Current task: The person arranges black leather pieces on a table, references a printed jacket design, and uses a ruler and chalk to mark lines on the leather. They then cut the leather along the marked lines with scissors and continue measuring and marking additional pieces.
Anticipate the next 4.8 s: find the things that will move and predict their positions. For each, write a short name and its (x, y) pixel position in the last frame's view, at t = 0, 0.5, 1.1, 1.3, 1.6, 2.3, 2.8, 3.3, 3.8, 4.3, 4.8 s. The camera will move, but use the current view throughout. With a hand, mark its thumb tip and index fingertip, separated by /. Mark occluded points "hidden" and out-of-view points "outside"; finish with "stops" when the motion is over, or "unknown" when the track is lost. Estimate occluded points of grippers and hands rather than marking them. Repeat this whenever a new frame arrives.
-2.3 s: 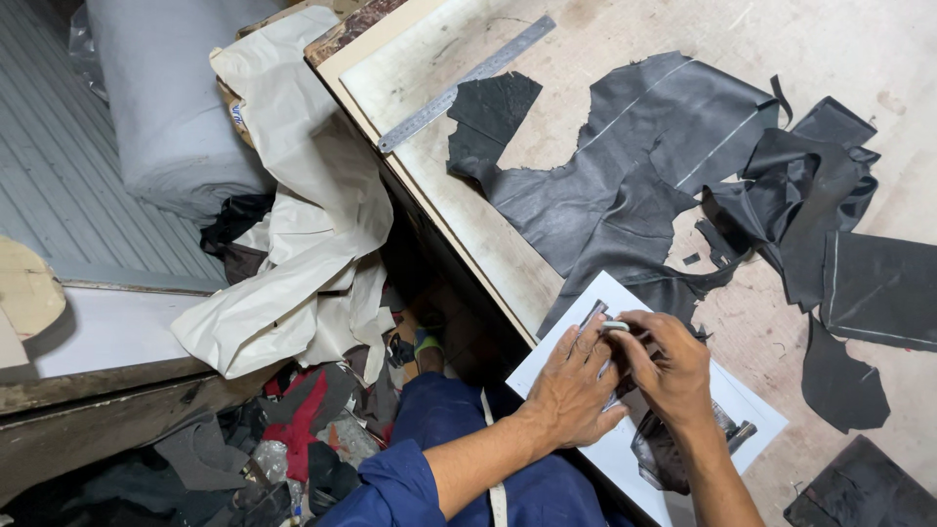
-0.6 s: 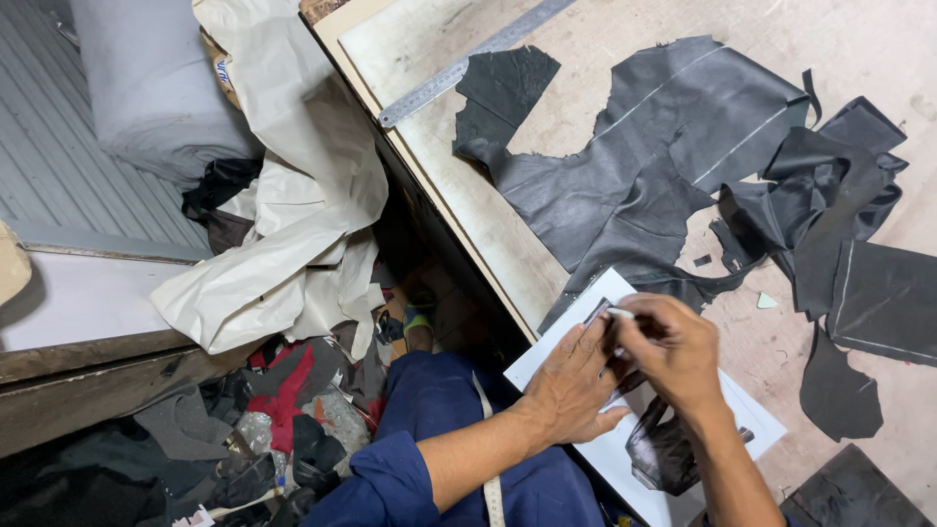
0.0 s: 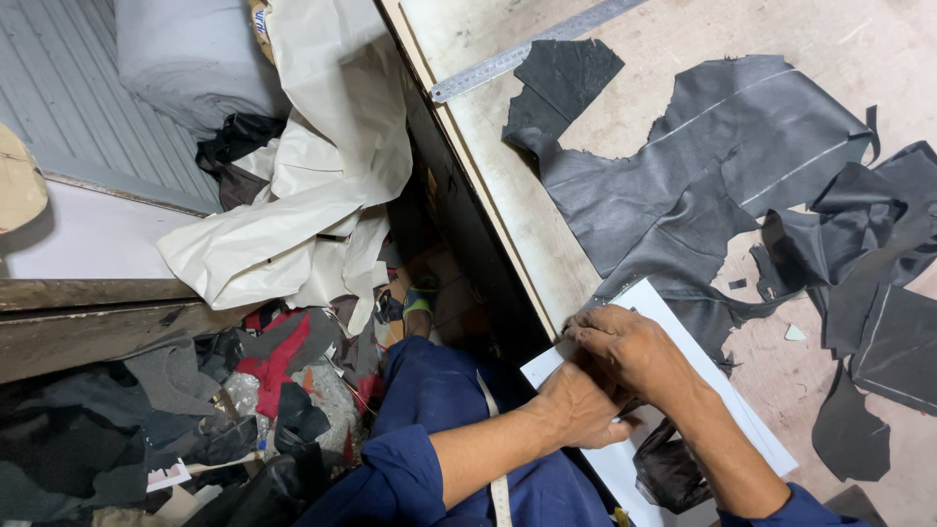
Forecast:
printed jacket design sheet: (656, 407) (651, 401) (657, 419) (655, 418) (656, 419) (657, 419) (655, 424) (644, 422) (834, 516) (841, 524) (807, 520)
left hand: (634, 428)/(627, 377) (637, 426)/(657, 359) (637, 428)/(641, 372) (637, 427)/(644, 368) (636, 425)/(644, 366) (635, 427)/(643, 370) (633, 428)/(659, 360) (632, 427)/(656, 359) (611, 300)/(622, 242) outside (603, 272)/(610, 239)
right hand: (598, 348)/(576, 328) (684, 279)/(678, 265) (649, 299)/(655, 290) (655, 316)/(662, 309) (674, 319)/(682, 306) (668, 315)/(676, 306) (692, 348)/(699, 340) (743, 500)/(753, 493) outside outside outside

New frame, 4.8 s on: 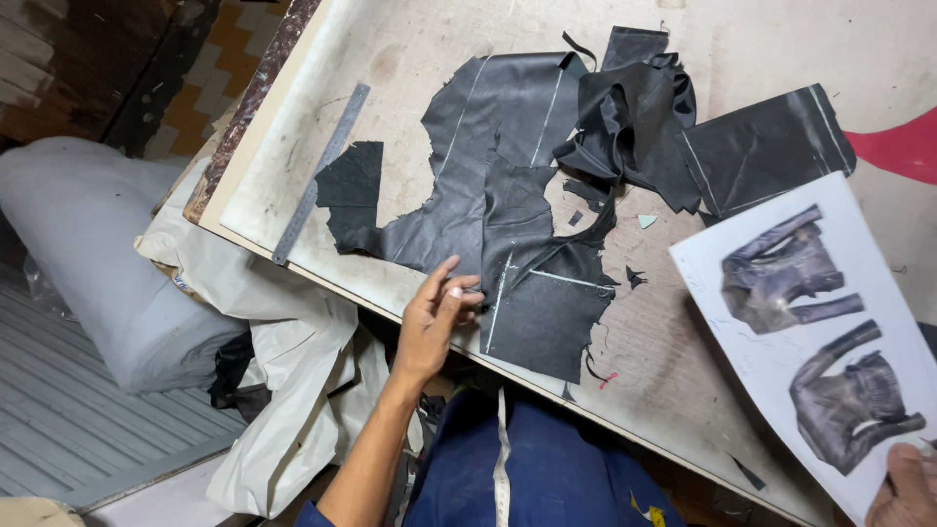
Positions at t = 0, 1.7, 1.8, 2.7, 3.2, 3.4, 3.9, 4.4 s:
printed jacket design sheet: (817, 340) (715, 390) (641, 347) (558, 411) (530, 394) (526, 391) (514, 383) (506, 379)
right hand: (886, 425)/(888, 402) outside/(777, 520) (703, 482)/(711, 473) (565, 477)/(574, 468) (566, 482)/(573, 472) (566, 482)/(572, 475) (548, 481)/(558, 470) (546, 485)/(553, 475)

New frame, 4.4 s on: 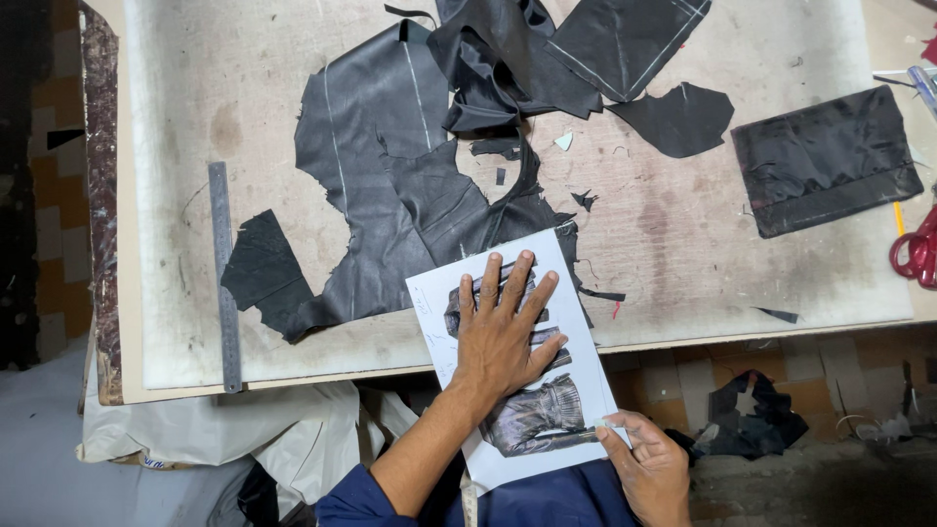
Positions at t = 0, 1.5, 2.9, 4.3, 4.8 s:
printed jacket design sheet: (514, 359) (533, 361) (787, 33) stops
pale tailor's chalk: (615, 429) (597, 310) (771, 91) stops
red-handled scissors: (922, 234) (922, 234) (911, 232) (630, 385) (630, 381)
black leather piece with chalk-marked square: (490, 227) (490, 227) (510, 278) (535, 290) (533, 290)
left hand: (562, 339)/(552, 277) (568, 340)/(545, 255) (478, 314)/(461, 320) (523, 345)/(525, 323) (525, 345)/(528, 322)
right hand: (604, 431)/(604, 418) (593, 322)/(598, 305) (860, 225)/(892, 219) (628, 424)/(638, 442) (622, 404)/(640, 436)

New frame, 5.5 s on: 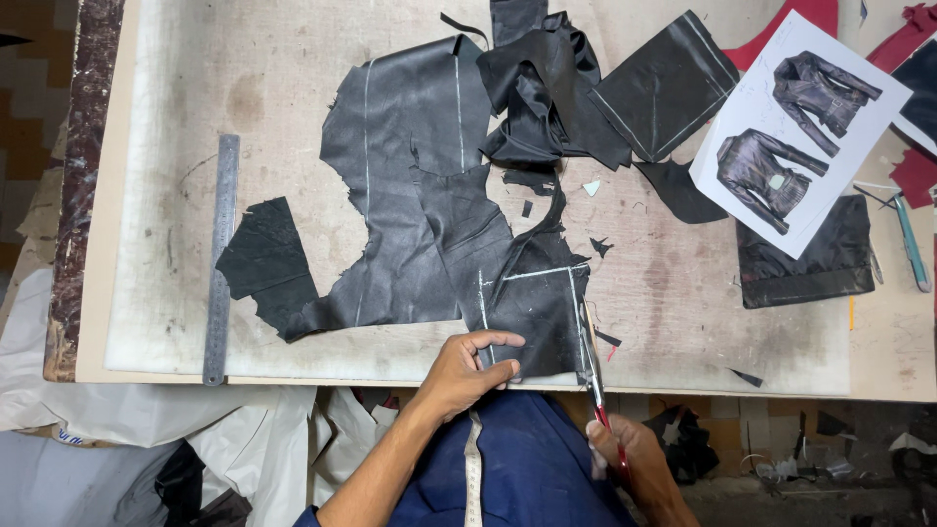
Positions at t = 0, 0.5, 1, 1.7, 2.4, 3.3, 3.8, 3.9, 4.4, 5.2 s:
red-handled scissors: (597, 395) (613, 435) (603, 408) (601, 394) (599, 396) (641, 364) (637, 292) (631, 286) (627, 282) (593, 287)
black leather piece with chalk-marked square: (529, 318) (531, 310) (534, 310) (537, 309) (537, 309) (534, 299) (535, 328) (533, 329) (531, 334) (527, 334)
left hand: (521, 370)/(526, 340) (561, 384)/(565, 359) (563, 368)/(566, 359) (563, 368)/(566, 362) (564, 370)/(566, 363) (558, 361)/(570, 351) (580, 399)/(581, 390) stops
right hand: (591, 423)/(594, 452) (627, 459)/(615, 486) (598, 437)/(609, 466) (591, 414)/(602, 445) (585, 414)/(603, 451) (664, 383)/(664, 413) (681, 305)/(695, 306) (673, 298)/(687, 294) (662, 295)/(687, 286) (622, 303)/(650, 287)

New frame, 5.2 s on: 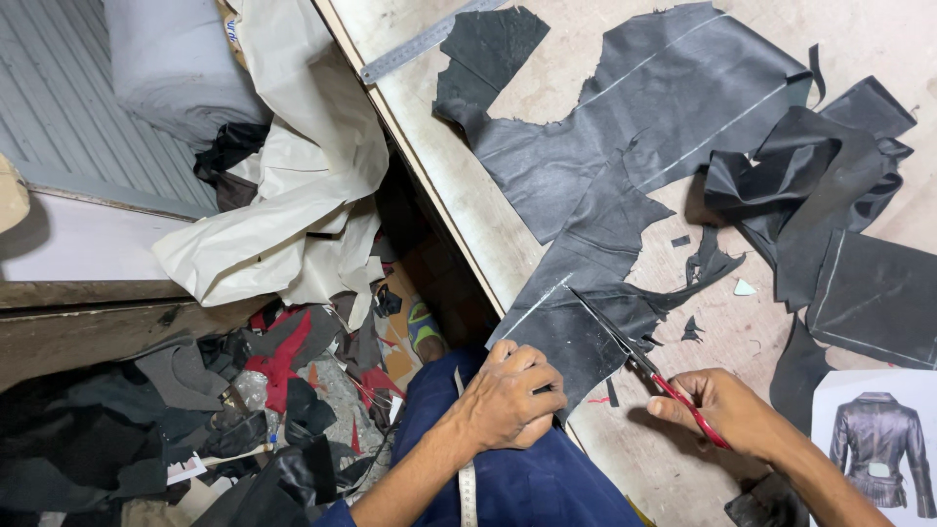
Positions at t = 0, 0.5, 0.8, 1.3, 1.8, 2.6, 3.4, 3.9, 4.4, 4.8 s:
red-handled scissors: (647, 369) (613, 337) (740, 332) (722, 398) (736, 417) stops
black leather piece with chalk-marked square: (564, 334) (558, 340) (547, 347) (706, 291) (596, 278) (586, 286) (590, 281) (571, 301) (591, 319) (620, 289)
ragged black leather offcut: (615, 227) (615, 227) (734, 265) (837, 287) stops
left hand: (544, 413)/(553, 409) (545, 419)/(553, 414) (528, 396)/(537, 389) (620, 326)/(647, 324) (552, 336)/(594, 280) (643, 272)/(657, 257) (537, 238)/(538, 226) (574, 281)/(616, 233) (556, 306)/(601, 281) (636, 247)/(659, 232)
right hand: (649, 405)/(684, 424) (611, 373)/(650, 385) (717, 364)/(718, 393) (691, 434)/(722, 436) (588, 381)/(616, 375) (512, 307)/(567, 284) (646, 264)/(662, 247) (639, 319)/(652, 317) (595, 337)/(594, 333) (612, 331)/(627, 336)

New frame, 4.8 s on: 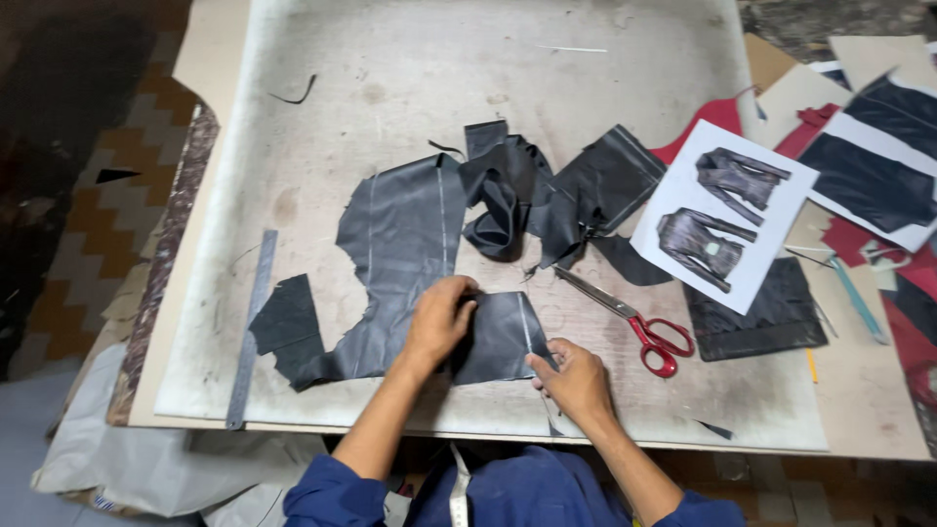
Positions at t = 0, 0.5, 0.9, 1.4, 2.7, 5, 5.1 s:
red-handled scissors: (631, 315) (631, 315) (632, 323) (598, 471) (559, 382) (608, 312) (608, 312)
large black leather piece with two chalk lines: (403, 252) (403, 252) (403, 252) (403, 252) (403, 252) (410, 268) (410, 269)
left hand: (474, 307)/(473, 287) (556, 400)/(517, 322) (523, 403)/(524, 364) (509, 385)/(515, 378) (515, 389)/(515, 378) (390, 277)/(370, 279) (394, 279)/(380, 273)
right hand: (527, 359)/(539, 349) (554, 364)/(563, 355) (650, 370)/(662, 349) (616, 500)/(622, 519) (556, 406)/(565, 444) unknown

